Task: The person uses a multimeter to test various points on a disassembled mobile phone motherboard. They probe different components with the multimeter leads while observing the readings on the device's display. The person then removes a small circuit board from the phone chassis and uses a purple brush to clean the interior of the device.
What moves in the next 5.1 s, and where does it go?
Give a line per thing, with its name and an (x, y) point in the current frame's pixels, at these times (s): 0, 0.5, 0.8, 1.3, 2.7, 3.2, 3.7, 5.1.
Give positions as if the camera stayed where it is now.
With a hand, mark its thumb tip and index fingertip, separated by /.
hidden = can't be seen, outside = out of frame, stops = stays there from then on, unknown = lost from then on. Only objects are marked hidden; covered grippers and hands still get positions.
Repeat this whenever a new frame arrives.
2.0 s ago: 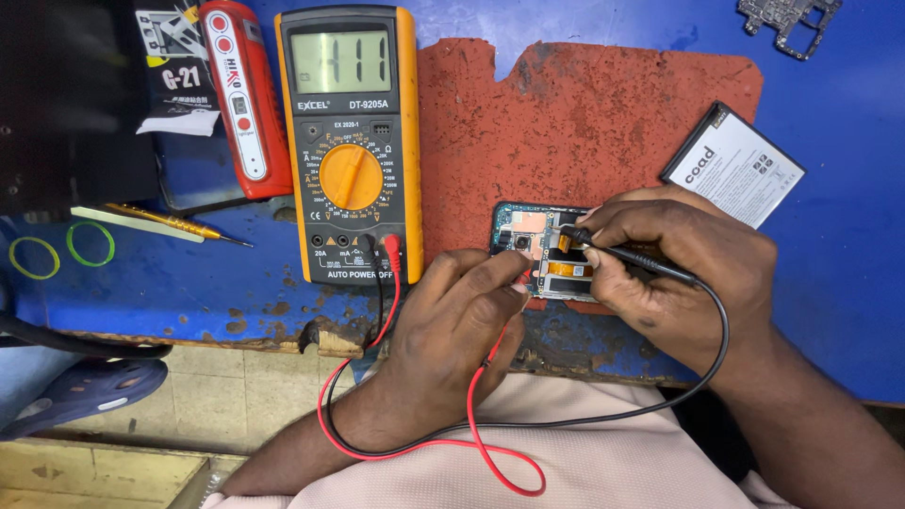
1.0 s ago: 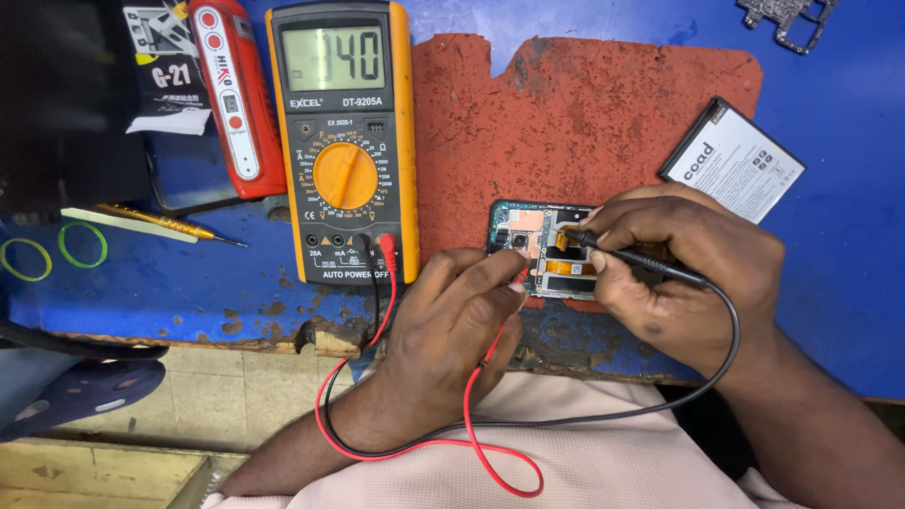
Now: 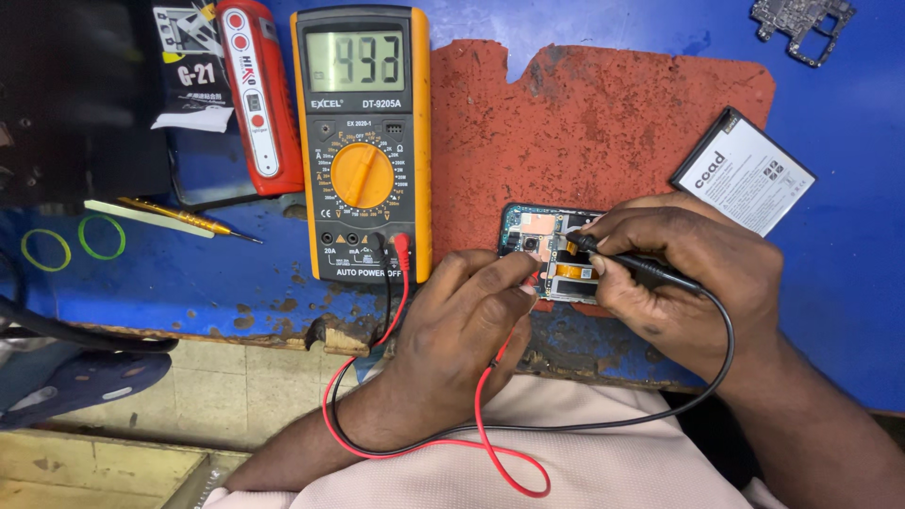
left hand: (523, 312)/(526, 287) (523, 313)/(527, 286) (521, 313)/(528, 288) (523, 314)/(527, 288) (520, 320)/(526, 289) (525, 305)/(532, 282) (537, 289)/(547, 264) (542, 284)/(546, 255)

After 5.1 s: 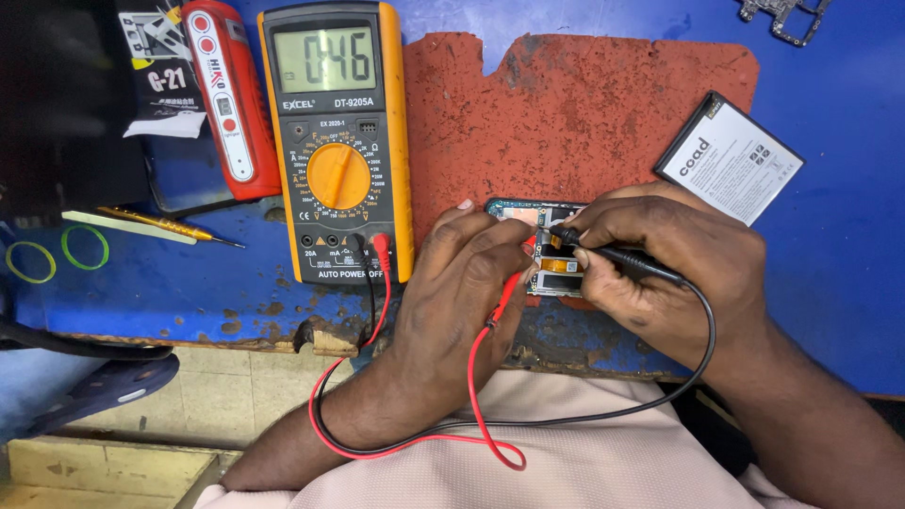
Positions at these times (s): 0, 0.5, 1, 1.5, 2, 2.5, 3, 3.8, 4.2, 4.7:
red multimeter probe: (516, 274) (518, 275) (507, 296) stops
left hand: (526, 277)/(525, 248) (527, 276)/(526, 250) (514, 304)/(513, 277) (517, 304)/(515, 279) (519, 306)/(514, 279) (521, 300)/(517, 270) stops

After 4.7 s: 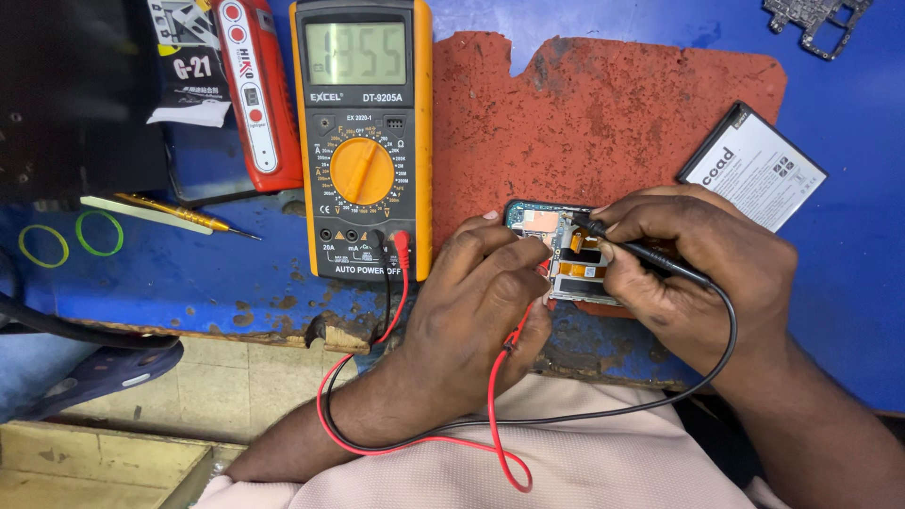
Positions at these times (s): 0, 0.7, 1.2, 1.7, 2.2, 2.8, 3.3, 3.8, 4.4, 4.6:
red multimeter probe: (533, 296) (532, 296) (530, 288) (536, 262) stops
left hand: (543, 307)/(543, 276) (543, 307)/(541, 279) (541, 289)/(544, 260) (552, 264)/(551, 234) (554, 272)/(551, 231) stops

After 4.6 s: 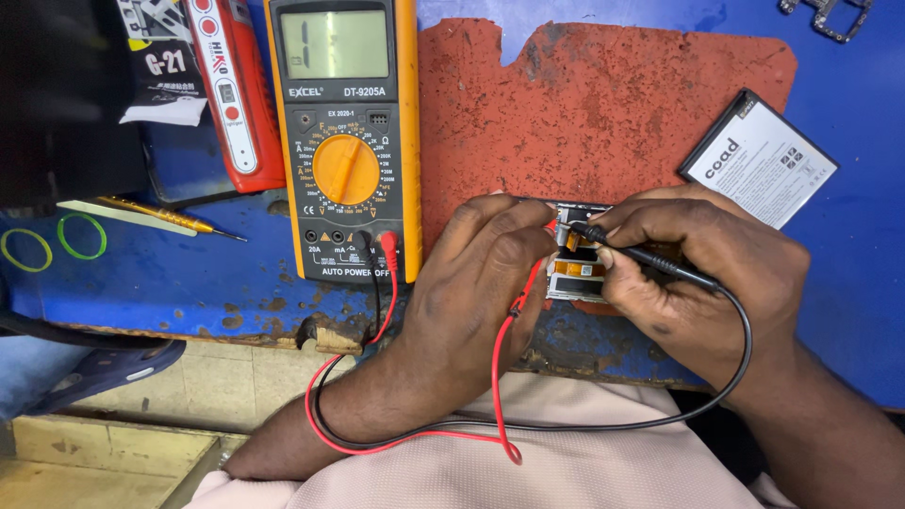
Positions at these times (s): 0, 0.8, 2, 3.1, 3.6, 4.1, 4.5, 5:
red multimeter probe: (537, 263) (536, 266) (525, 276) stops

